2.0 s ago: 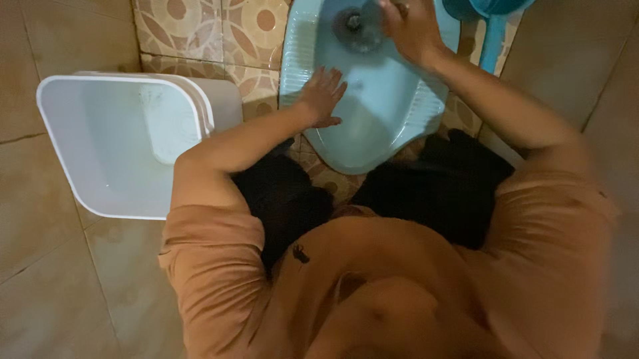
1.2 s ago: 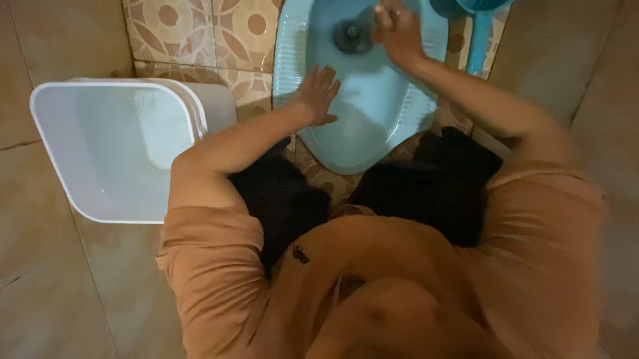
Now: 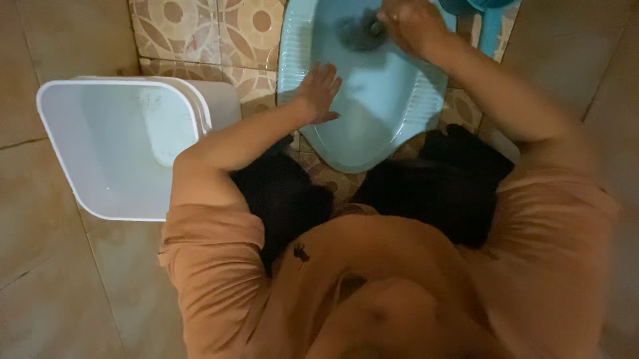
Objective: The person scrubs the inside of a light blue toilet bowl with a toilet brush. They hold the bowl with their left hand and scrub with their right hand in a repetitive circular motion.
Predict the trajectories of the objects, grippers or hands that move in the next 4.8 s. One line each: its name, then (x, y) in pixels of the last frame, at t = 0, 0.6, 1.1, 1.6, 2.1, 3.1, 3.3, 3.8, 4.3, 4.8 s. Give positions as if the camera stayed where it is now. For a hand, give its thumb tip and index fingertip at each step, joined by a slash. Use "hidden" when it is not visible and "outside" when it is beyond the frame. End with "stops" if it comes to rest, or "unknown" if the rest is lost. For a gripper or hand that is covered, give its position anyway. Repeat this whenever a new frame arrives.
toilet brush with round purple head: (375, 28) (358, 113) (364, 115) (376, 108) (383, 104) (376, 108) (386, 47) (387, 34) (378, 30) (363, 39)
left hand: (339, 117)/(340, 77) (324, 103)/(328, 70) (323, 95)/(330, 70) (324, 99)/(328, 68) (326, 103)/(331, 70) (326, 107)/(331, 71) (325, 103)/(330, 69) (327, 101)/(334, 68) (325, 102)/(328, 67) (322, 106)/(327, 71)
right hand: (382, 20)/(387, 20) (362, 177)/(360, 166) (359, 187)/(362, 176) (363, 170)/(364, 163) (367, 163)/(368, 159) (360, 178)/(362, 165) (356, 130)/(360, 127) (364, 116)/(370, 110) (367, 104)/(367, 98) (373, 84)/(374, 80)

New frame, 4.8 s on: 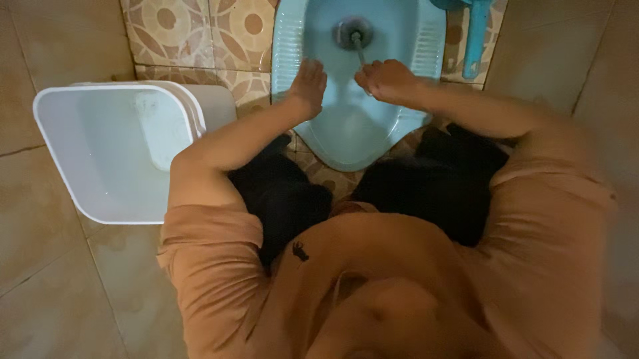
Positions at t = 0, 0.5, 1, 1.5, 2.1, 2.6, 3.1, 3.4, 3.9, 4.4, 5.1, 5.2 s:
toilet brush with round purple head: (356, 41) (356, 33) (352, 36) (347, 35) (335, 96) (335, 111) (335, 100) (354, 49) (335, 75) (351, 82) (359, 83) (357, 62)
left hand: (319, 108)/(322, 74) (319, 107)/(322, 74) (320, 107)/(323, 75) (317, 100)/(321, 73) (314, 92)/(318, 68) (314, 94)/(320, 69) (332, 98)/(337, 61) (344, 105)/(359, 70) (350, 128)/(357, 115) (348, 121)/(356, 117) (353, 135)/(362, 117) (354, 118)/(365, 111)
right hand: (367, 85)/(369, 81) (354, 49)/(352, 42) (349, 37)/(352, 35) (348, 48)/(356, 49) (353, 170)/(352, 159) (354, 179)/(351, 170) (354, 170)/(344, 159) (360, 124)/(352, 115) (357, 138)/(360, 133) (343, 136)/(348, 138) (360, 138)/(357, 140) (363, 124)/(359, 125)

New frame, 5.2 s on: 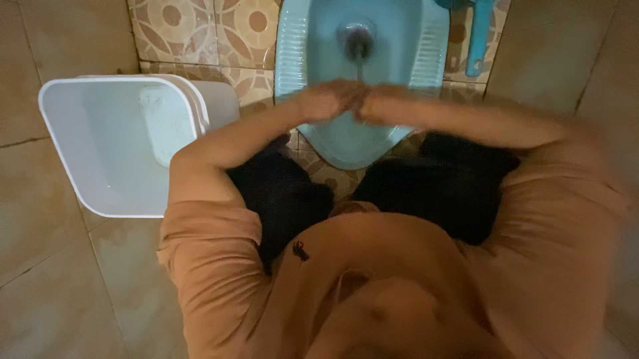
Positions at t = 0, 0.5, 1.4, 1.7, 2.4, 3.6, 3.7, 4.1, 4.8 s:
toilet brush with round purple head: (359, 53) (354, 77) (356, 28) (360, 3) (364, 26) (380, 98) (384, 72) (381, 102) (390, 39)
left hand: (356, 111)/(367, 104) (335, 90)/(349, 64) (324, 93)/(337, 62) (323, 95)/(333, 64) stops
right hand: (364, 118)/(361, 118) (352, 125)/(356, 118) (352, 58)/(351, 53) (373, 12)/(372, 13) (373, 45)/(374, 37) (363, 162)/(356, 152) (366, 142)/(357, 128) (361, 163)/(361, 154) (361, 127)/(364, 119)

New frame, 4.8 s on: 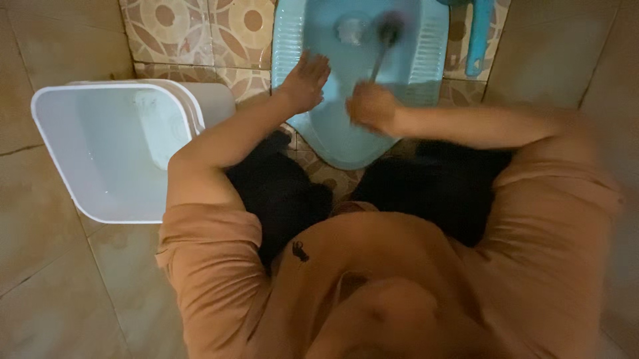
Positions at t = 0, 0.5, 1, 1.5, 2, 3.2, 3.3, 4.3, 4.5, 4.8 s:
toilet brush with round purple head: (385, 41) (385, 49) (386, 30) (374, 22) (363, 21) (372, 67) (368, 83) (339, 52) (341, 44) (349, 96)
left hand: (321, 97)/(327, 66) (321, 95)/(328, 64) (324, 96)/(329, 65) (322, 97)/(328, 66) (321, 97)/(326, 65) (320, 92)/(325, 61) (320, 91)/(325, 60) (315, 87)/(318, 56) stops
right hand: (359, 128)/(361, 121) (359, 119)/(355, 113) (361, 114)/(365, 110) (362, 104)/(369, 101) (372, 98)/(371, 92) (358, 125)/(364, 121) (365, 136)/(357, 125) (351, 129)/(344, 120) (347, 116)/(348, 113) (356, 152)/(357, 146)

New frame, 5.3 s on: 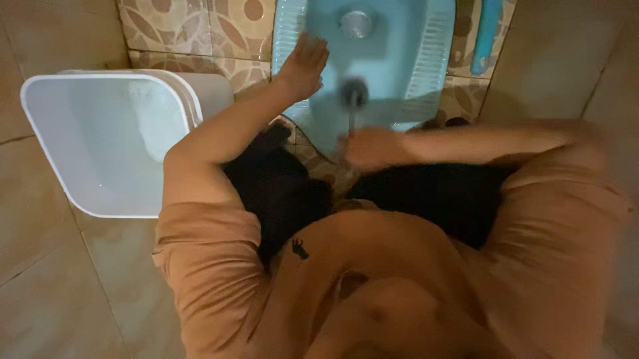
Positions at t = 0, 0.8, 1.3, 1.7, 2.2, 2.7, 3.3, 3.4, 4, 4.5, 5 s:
toilet brush with round purple head: (353, 104) (378, 75) (375, 76) (384, 37) (387, 36) (388, 32) (380, 34) (384, 19) (361, 27) (364, 24) (344, 133)
right hand: (360, 164)/(357, 157) (365, 151)/(367, 143) (362, 147)/(359, 140) (365, 119)/(367, 112) (369, 124)/(369, 116) (364, 119)/(364, 110) (370, 100)/(370, 89) (372, 99)/(372, 90) (368, 73)/(371, 67) (372, 49)/(378, 46) (360, 185)/(354, 176)

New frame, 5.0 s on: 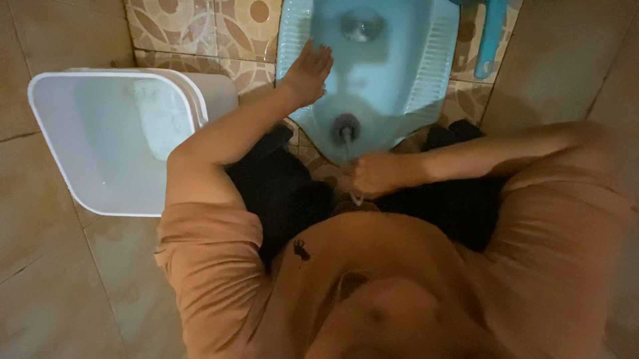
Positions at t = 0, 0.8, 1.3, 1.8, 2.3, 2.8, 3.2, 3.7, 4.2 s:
toilet brush with round purple head: (347, 138) (373, 59) (376, 52) (383, 28) (386, 27) (390, 27) (390, 38) (387, 31) (369, 34)
right hand: (362, 189)/(357, 180) (362, 130)/(363, 125) (361, 124)/(362, 113) (364, 111)/(373, 108) (368, 109)/(374, 103) (366, 112)/(372, 107) (366, 119)/(369, 111) (360, 118)/(362, 110) (376, 85)/(379, 80)

